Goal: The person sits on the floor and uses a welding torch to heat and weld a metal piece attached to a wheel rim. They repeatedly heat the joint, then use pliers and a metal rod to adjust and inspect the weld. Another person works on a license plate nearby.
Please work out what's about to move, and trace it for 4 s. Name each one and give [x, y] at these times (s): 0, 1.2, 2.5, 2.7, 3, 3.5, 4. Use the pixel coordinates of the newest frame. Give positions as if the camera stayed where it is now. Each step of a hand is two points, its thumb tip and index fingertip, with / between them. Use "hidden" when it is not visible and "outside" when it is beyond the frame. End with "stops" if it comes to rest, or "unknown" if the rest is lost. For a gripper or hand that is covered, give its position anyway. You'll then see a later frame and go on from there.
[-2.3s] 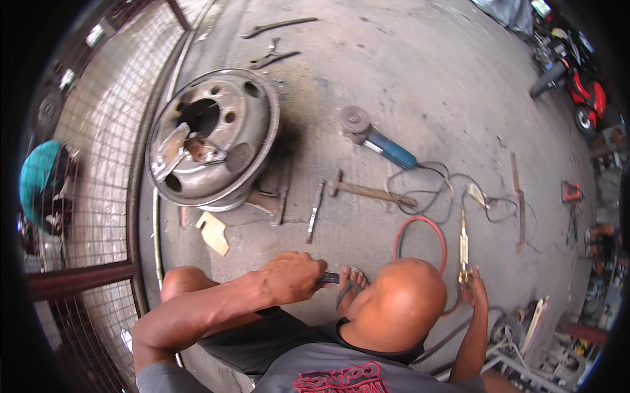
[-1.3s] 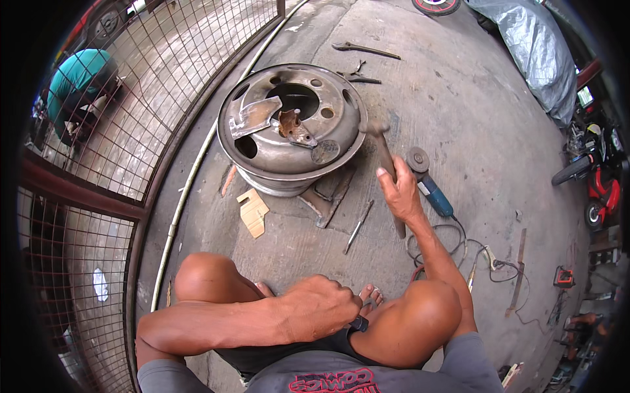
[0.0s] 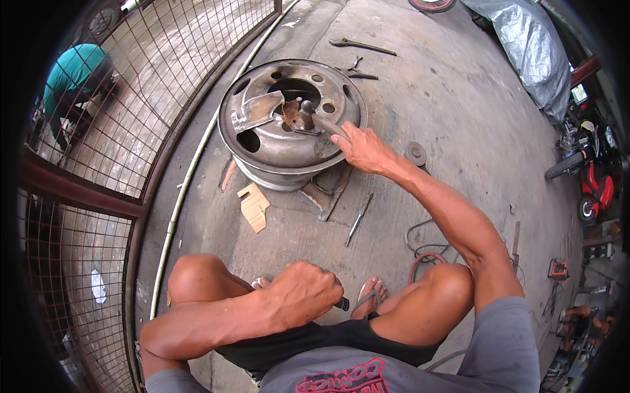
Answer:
ball-peen hammer with wooden handle: [335, 131] [340, 129] [328, 115] [311, 94] [290, 97] [292, 101] [343, 134]
left hand: [319, 298]/[315, 294] [323, 299]/[318, 291] [332, 312]/[318, 305] [325, 309]/[311, 298] [322, 307]/[309, 298] [325, 304]/[311, 300] [325, 301]/[314, 290]
right hand: [334, 137]/[348, 135] [341, 134]/[357, 141] [348, 124]/[365, 133] [333, 103]/[353, 107] [316, 108]/[337, 107] [318, 110]/[335, 108] [360, 146]/[375, 150]

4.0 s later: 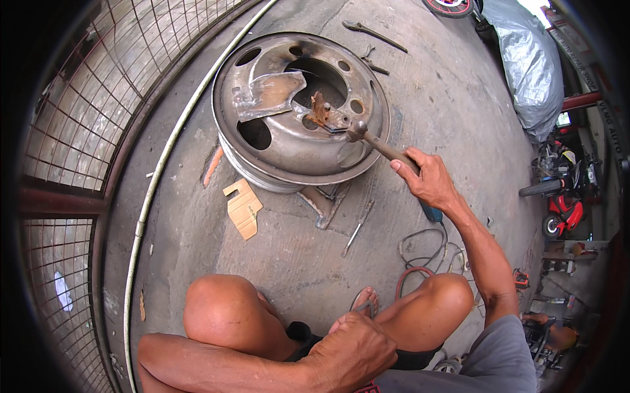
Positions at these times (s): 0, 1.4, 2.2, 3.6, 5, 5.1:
ball-peen hammer with wooden handle: [389, 152] [348, 262] stops
brass welding torch with hoses: hidden [463, 281] [437, 294] [586, 220] [318, 298] [319, 296]
small dark lighter: hidden [397, 284] [405, 288] [385, 259] [225, 97] [228, 95]
left hand: [362, 343]/[350, 333] [376, 280]/[380, 270] [399, 293]/[389, 282] [352, 262]/[354, 241] [257, 97]/[223, 118] [255, 93]/[221, 120]
right hand: [392, 163]/[402, 167] [442, 287]/[455, 278] [424, 311]/[433, 306] [531, 307]/[517, 273] [309, 389]/[296, 364] [310, 387]/[296, 362]

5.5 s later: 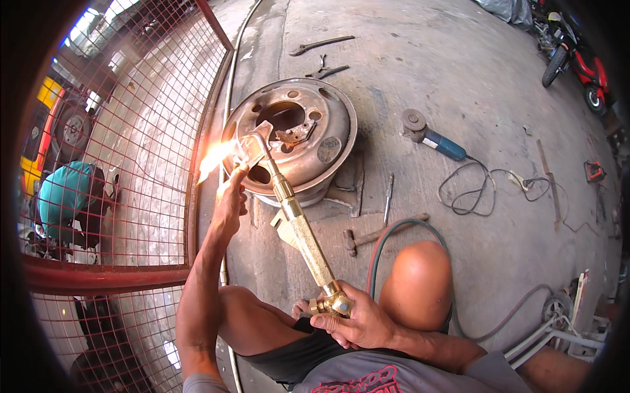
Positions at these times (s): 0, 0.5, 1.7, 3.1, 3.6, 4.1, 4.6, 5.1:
brass welding torch with hoses: [306, 241] [331, 217] [332, 227] stops
small dark lighter: [235, 165] [304, 197] [324, 191] stops
left hand: [244, 168]/[242, 188] [333, 191]/[336, 219] [338, 198]/[328, 215] stops
right hand: [313, 319]/[319, 308] [317, 306]/[340, 242] [333, 273]/[336, 270] [327, 273]/[335, 269] [327, 273]/[333, 268] [327, 273]/[334, 268] [322, 278]/[335, 267] [322, 279]/[336, 267]

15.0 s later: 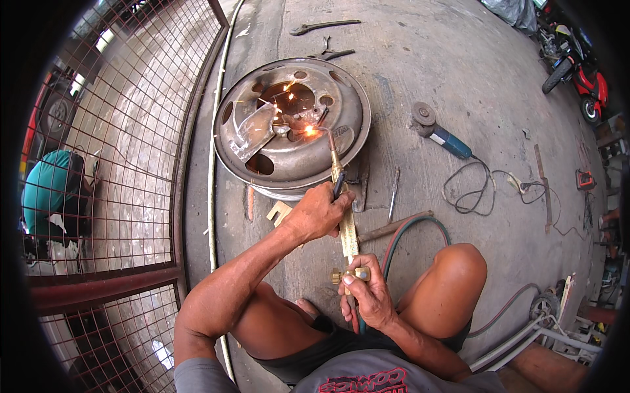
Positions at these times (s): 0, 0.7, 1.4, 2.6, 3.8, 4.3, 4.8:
ball-peen hammer with wooden handle: [385, 230] [385, 230] [385, 230] [385, 230] [385, 230] [389, 231] [355, 112]
brass welding torch with hoses: [348, 227] [348, 229] [349, 228] [549, 141] [467, 250] [465, 255] [465, 255]
small dark lighter: [339, 185] [340, 184] [340, 184] [372, 247] [432, 287] [428, 271] [429, 296]
left hand: [354, 196]/[338, 211] [355, 194]/[338, 213] [354, 194]/[337, 213] [377, 265]/[354, 249] [411, 292]/[402, 277] [402, 277]/[401, 245] [413, 284]/[402, 263]
right hand: [346, 279]/[350, 269] [346, 277]/[350, 269] [345, 277]/[351, 270] [556, 159]/[550, 149] [442, 279]/[466, 267] [395, 235]/[390, 223] [372, 133]/[380, 118]

